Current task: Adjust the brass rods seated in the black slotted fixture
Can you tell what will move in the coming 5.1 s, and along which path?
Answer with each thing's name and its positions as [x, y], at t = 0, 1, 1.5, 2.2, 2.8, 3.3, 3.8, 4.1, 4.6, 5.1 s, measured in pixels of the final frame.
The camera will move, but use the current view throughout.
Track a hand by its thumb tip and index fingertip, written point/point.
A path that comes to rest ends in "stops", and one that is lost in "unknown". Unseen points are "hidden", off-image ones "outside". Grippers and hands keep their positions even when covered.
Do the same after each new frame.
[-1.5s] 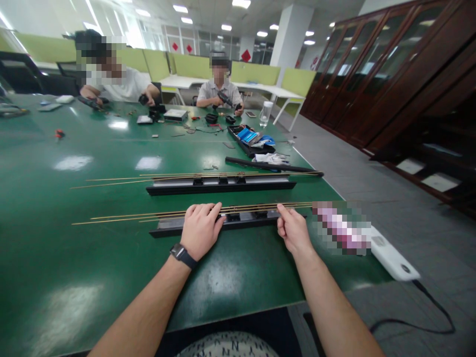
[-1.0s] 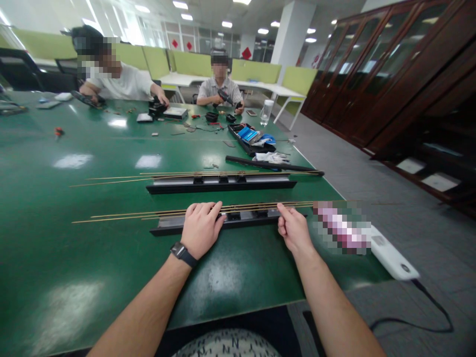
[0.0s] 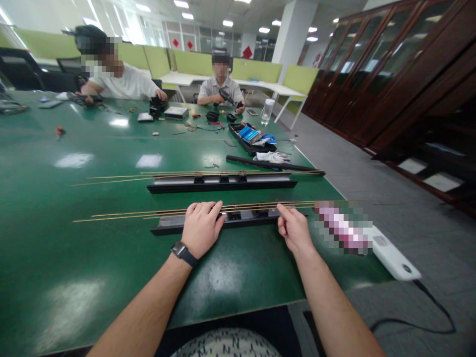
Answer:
right hand: [278, 203]/[282, 213] [277, 204]/[281, 212] [276, 204]/[282, 212] [276, 204]/[282, 215] [280, 201]/[282, 211] [277, 204]/[282, 212] [304, 211]/[307, 218] [328, 219]/[339, 224] [326, 222]/[340, 226] [315, 219]/[324, 224]

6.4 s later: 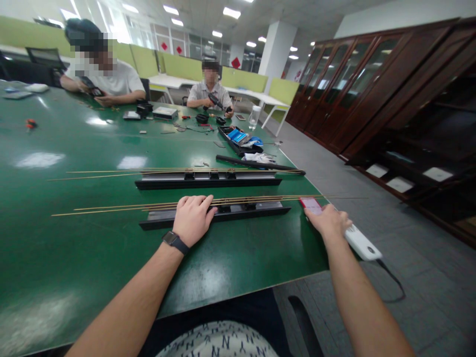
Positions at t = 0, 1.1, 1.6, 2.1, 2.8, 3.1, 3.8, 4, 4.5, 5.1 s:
right hand: [306, 207]/[321, 210] [309, 217]/[321, 215] [308, 217]/[320, 216] [308, 216]/[321, 215] [274, 196]/[272, 203] [272, 196]/[271, 203] [275, 197]/[276, 201] [278, 196]/[279, 201] [276, 197]/[277, 200] [280, 196]/[283, 203]

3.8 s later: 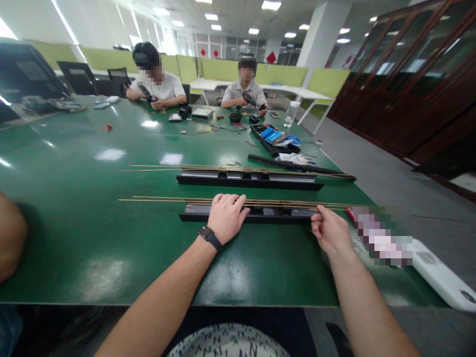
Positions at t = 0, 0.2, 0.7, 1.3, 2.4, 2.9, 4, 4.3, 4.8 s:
right hand: [316, 205]/[317, 209] [320, 204]/[320, 209] [318, 205]/[318, 208] [323, 204]/[326, 212] [323, 204]/[328, 213] [319, 206]/[318, 209] [320, 205]/[320, 209] [323, 203]/[327, 213] [320, 205]/[322, 210]

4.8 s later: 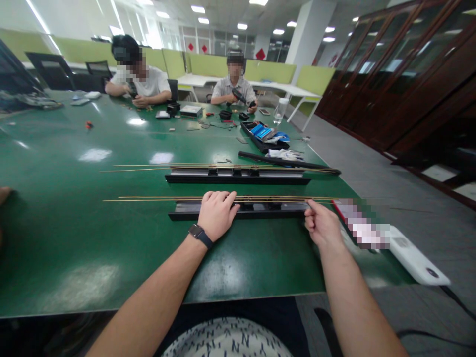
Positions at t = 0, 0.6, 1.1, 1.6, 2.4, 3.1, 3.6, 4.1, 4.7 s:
right hand: [307, 198]/[309, 203] [311, 197]/[316, 207] [307, 198]/[310, 205] [312, 198]/[316, 206] stops

